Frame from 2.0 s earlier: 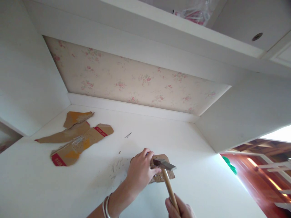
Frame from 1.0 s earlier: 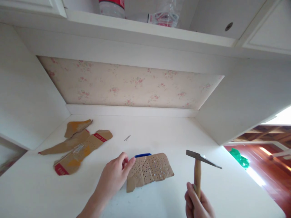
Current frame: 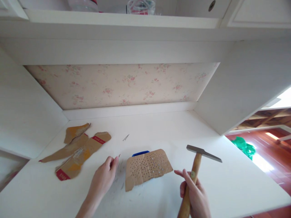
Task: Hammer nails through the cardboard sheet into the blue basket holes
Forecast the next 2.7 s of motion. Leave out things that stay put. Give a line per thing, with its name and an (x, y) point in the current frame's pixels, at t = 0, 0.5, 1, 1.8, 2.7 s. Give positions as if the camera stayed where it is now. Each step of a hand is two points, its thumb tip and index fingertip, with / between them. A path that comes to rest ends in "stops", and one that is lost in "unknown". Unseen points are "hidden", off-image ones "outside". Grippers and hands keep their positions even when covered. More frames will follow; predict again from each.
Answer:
thin steel nail: (126, 138) (126, 138) (125, 138) (120, 143) (147, 164)
left hand: (117, 159)/(114, 167) (125, 142)/(121, 142) (120, 142)/(121, 141) (117, 141)/(117, 140) (146, 158)/(147, 156)
right hand: (183, 170)/(177, 171) (181, 174)/(176, 180) (181, 175)/(177, 183) stops

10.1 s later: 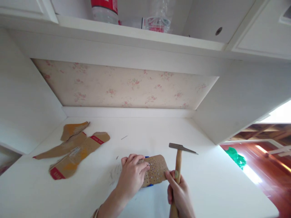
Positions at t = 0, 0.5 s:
wooden-handled hammer: (178, 167) (187, 166)
right hand: (167, 170)/(169, 178) (172, 168)/(177, 176)

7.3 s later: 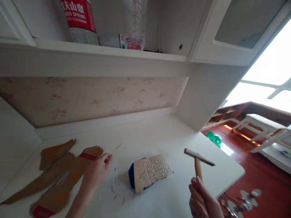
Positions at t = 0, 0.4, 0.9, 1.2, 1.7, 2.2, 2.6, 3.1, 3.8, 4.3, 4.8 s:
wooden-handled hammer: (198, 172) (211, 185) (205, 189) (191, 177) (181, 168) (181, 165) (169, 164) (168, 165) (175, 167) (169, 184) (170, 188)
perforated cardboard sheet: (151, 171) (151, 171) (151, 171) (151, 171) (152, 171) (149, 168) (137, 171) (138, 172) (140, 170) stops
thin steel nail: (118, 147) (118, 147) (122, 149) (123, 150) (124, 159) (130, 176) (116, 179) (120, 181) hidden hidden (140, 172)
left hand: (113, 156)/(112, 159) (118, 149)/(118, 147) (118, 151)/(119, 150) (119, 151)/(120, 151) (121, 163)/(121, 162) (127, 183)/(125, 181) (113, 190)/(111, 187) (118, 188)/(117, 185) (130, 184)/(130, 179) (138, 174)/(139, 171) (136, 171)/(138, 169)
right hand: (195, 177)/(198, 192) (206, 189)/(209, 207) (195, 186)/(197, 202) (182, 174)/(178, 175) (171, 165)/(174, 171) (170, 165)/(174, 168) (158, 166)/(162, 168) (157, 168)/(159, 171) (166, 172)/(165, 178) (166, 192)/(171, 205) (164, 196)/(170, 209)

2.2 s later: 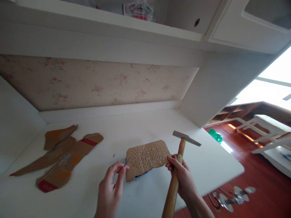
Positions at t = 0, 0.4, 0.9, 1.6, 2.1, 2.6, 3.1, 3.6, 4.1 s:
wooden-handled hammer: (180, 157) (167, 156) (166, 157) (173, 159) (166, 174) (165, 178) (164, 178) (165, 177) (166, 177)
perforated cardboard sheet: (147, 158) (134, 160) stops
thin steel nail: (127, 163) (112, 165) (117, 167) hidden hidden (137, 160) (137, 160) (136, 164) (131, 163)
left hand: (123, 169)/(122, 167) (109, 174)/(107, 171) (114, 173)/(114, 170) (126, 171)/(127, 166) (135, 162)/(136, 159) (134, 159)/(135, 157) (132, 159)/(133, 158) (133, 160)/(133, 158) (127, 155)/(129, 156)
right hand: (168, 156)/(172, 159) (156, 156)/(160, 159) (155, 158)/(157, 161) (164, 163)/(162, 169) (161, 181)/(165, 193) (159, 185)/(164, 196) (158, 182)/(162, 195) stops

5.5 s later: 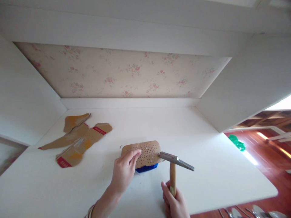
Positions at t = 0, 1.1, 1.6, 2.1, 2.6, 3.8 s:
left hand: (139, 155)/(141, 152) (135, 155)/(138, 153) (132, 158)/(135, 157) (133, 162)/(136, 161) (132, 164)/(135, 163) (132, 165)/(134, 161)

